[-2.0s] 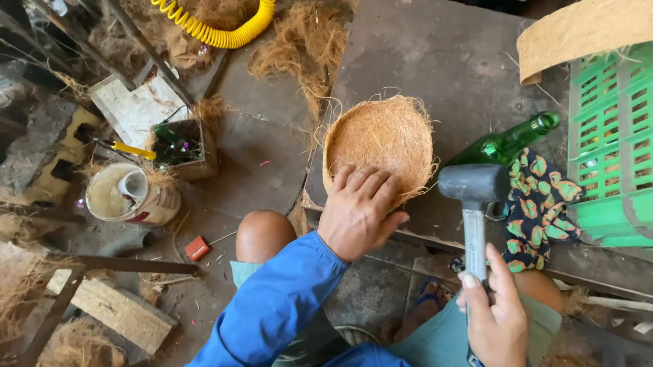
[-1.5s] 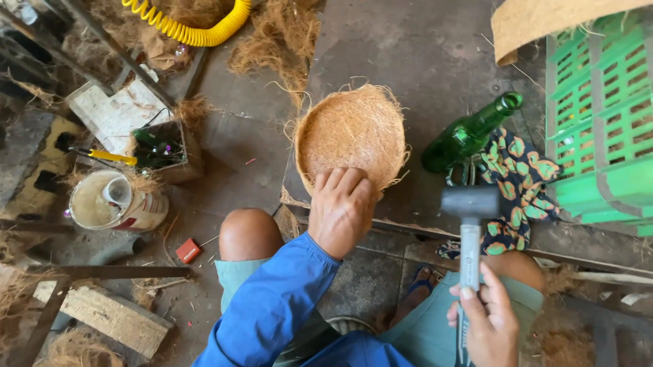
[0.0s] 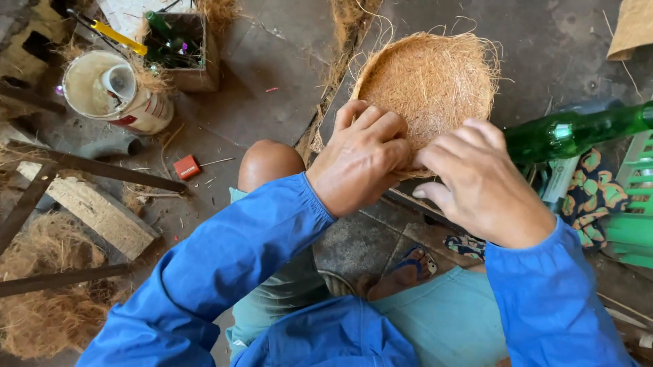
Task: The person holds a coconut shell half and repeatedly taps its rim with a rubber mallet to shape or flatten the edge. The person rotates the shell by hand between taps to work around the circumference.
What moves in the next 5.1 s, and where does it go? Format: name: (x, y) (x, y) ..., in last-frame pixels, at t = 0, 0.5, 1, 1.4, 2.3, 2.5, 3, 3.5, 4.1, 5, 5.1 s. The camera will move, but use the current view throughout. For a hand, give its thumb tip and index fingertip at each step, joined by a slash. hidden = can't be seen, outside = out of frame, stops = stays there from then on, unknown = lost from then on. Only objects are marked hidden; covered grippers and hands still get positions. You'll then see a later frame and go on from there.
round coconut fiber pot: (424, 102) (425, 99) (426, 101) (426, 103) (420, 109) (418, 107) (401, 88) (397, 86) (402, 86) stops
left hand: (411, 160)/(396, 162) (406, 158)/(393, 166) (397, 150)/(385, 163) (384, 158)/(383, 156) (314, 76)/(332, 52) (339, 102)/(355, 73) (342, 156)/(325, 113) (402, 158)/(391, 149) (378, 142)/(378, 139) (370, 131)/(363, 134) (370, 136)/(368, 133)
right hand: (418, 194)/(427, 172) (413, 178)/(422, 172) (401, 179)/(410, 172) (395, 184)/(406, 167) (467, 197)/(462, 169) (484, 182)/(459, 138) (514, 125)/(482, 93) (406, 175)/(417, 157) (391, 181)/(409, 154) (365, 161)/(390, 158) (364, 163)/(385, 155)

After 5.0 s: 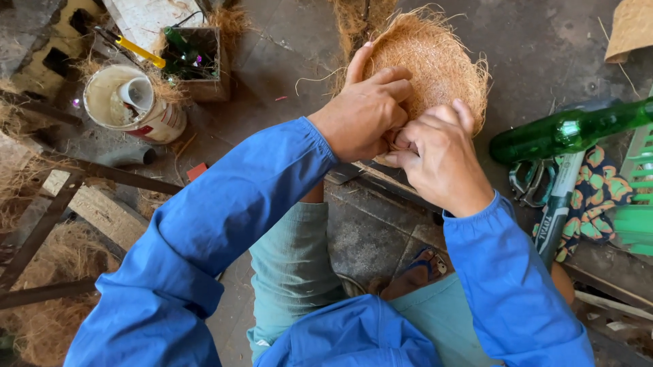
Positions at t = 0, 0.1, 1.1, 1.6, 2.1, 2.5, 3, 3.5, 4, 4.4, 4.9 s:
round coconut fiber pot: (420, 86) (422, 89) (436, 107) (428, 97) (431, 94) (429, 94) (426, 101) (428, 100) (429, 92) stops
left hand: (391, 132)/(384, 135) (391, 137)/(389, 134) (405, 172)/(393, 124) (409, 154)/(407, 145) (413, 157)/(410, 146) (410, 155)/(411, 145) (309, 35)/(327, 16) (351, 129)/(353, 98) (440, 141)/(412, 140) (418, 141)/(412, 145) (439, 152)/(404, 143)
right hand: (386, 160)/(410, 157) (385, 162)/(406, 154) (495, 149)/(519, 126) (440, 157)/(444, 155) (422, 157)/(432, 147) (420, 156)/(430, 147) (500, 169)/(500, 170) (525, 145)/(486, 107) (425, 170)/(442, 156) (429, 148)/(441, 154) (428, 148)/(440, 151)

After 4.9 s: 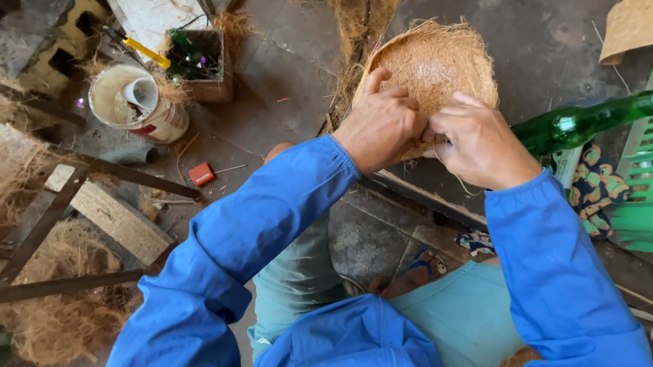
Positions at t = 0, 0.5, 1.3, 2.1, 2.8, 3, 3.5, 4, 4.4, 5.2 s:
round coconut fiber pot: (426, 89) (430, 89) (423, 82) (422, 80) (420, 90) (425, 90) (431, 92) (437, 94) (436, 92) (444, 78)
left hand: (439, 146)/(404, 137) (404, 114)/(405, 124) (392, 138)/(358, 57) (387, 134)/(360, 65) (333, 58)/(354, 38) (352, 74)/(373, 51) (377, 158)/(373, 120) (390, 126)/(393, 133) (397, 129)/(396, 136) (376, 70)/(383, 25)
right hand: (427, 143)/(439, 145) (427, 164)/(433, 141) (420, 128)/(418, 125) (369, 119)/(388, 124) (484, 166)/(467, 151) (499, 161)/(463, 124) (528, 125)/(537, 109) (399, 165)/(421, 150) (399, 157)/(413, 148) (399, 103)/(424, 111)

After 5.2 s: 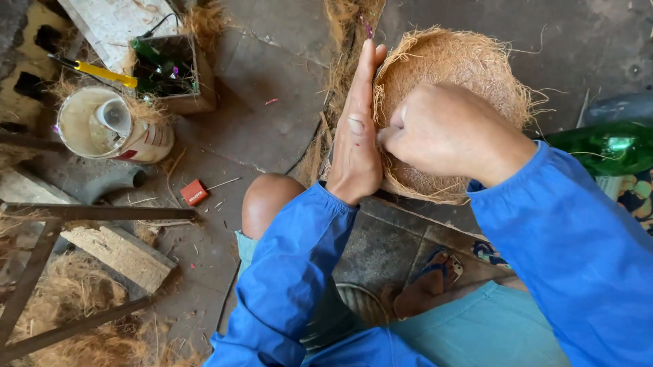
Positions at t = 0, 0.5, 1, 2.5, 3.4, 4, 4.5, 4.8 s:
round coconut fiber pot: (450, 114) (444, 114) (445, 112) (446, 119) (437, 118) (438, 122) (445, 120) (450, 120)
left hand: (356, 121)/(365, 47) (334, 110)/(370, 41) (352, 103)/(378, 37) (355, 92)/(390, 36) (357, 91)/(392, 35) (324, 73)/(388, 38) (339, 86)/(387, 44) (359, 159)/(356, 95)
right hand: (393, 140)/(425, 154) (389, 130)/(440, 147) (399, 109)/(410, 111) (388, 91)/(399, 115) (419, 56)/(427, 94) (540, 88)/(535, 100) (535, 212)/(490, 151) (594, 153)/(502, 103)

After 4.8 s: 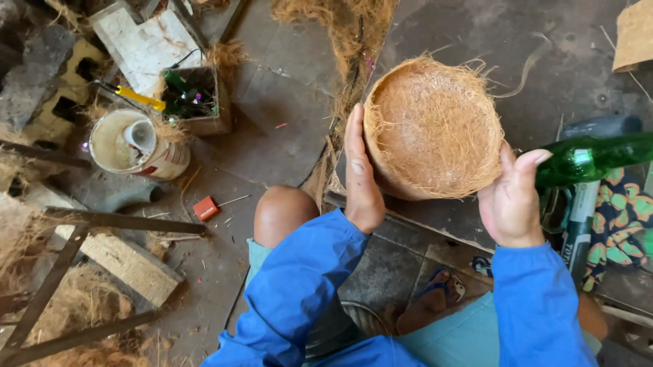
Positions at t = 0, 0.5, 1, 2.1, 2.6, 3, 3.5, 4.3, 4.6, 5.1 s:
left hand: (357, 160)/(355, 112) (353, 109)/(371, 62) (345, 107)/(369, 54) (414, 179)/(408, 137) (429, 181)/(420, 185) (415, 173)/(414, 180) (408, 166)/(413, 176) (372, 186)/(337, 144) (383, 160)/(354, 119) (353, 142)/(341, 84)
right hand: (547, 153)/(477, 118) (392, 111)/(413, 129) (393, 156)/(425, 157) (528, 187)/(524, 158) (445, 193)/(452, 194) (442, 193)/(448, 189) (444, 193)/(444, 190) (546, 158)/(530, 135) (530, 182)/(479, 131) (493, 196)/(472, 143)

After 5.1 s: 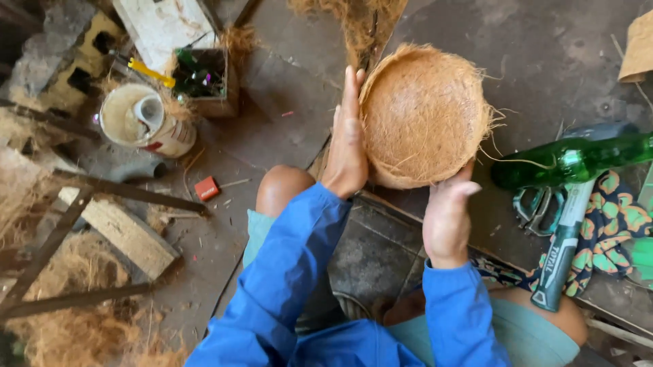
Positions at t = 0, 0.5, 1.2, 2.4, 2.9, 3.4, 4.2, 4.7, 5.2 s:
round coconut fiber pot: (422, 116) (423, 111) (425, 117) (424, 106) (419, 107) (413, 108) (408, 111) (405, 112) (402, 99)
black rubber mallet: (574, 204) (574, 204) (574, 204) hidden (515, 258) (458, 205) (458, 168) (468, 143) (548, 176)
left hand: (349, 122)/(346, 69) (348, 135)/(355, 84) (334, 116)/(361, 92) (362, 36)/(417, 43) (357, 38)/(413, 45) (355, 39)/(412, 46) (357, 40)/(412, 48) (357, 44)/(408, 42) (361, 38)/(388, 7)
right hand: (481, 188)/(469, 139) (483, 176)/(476, 133) (485, 176)/(475, 146) (601, 291)/(602, 294) (508, 256)/(504, 236) (468, 244)/(477, 210) (460, 208)/(472, 170) (466, 182)/(485, 143) (508, 246)/(516, 195)

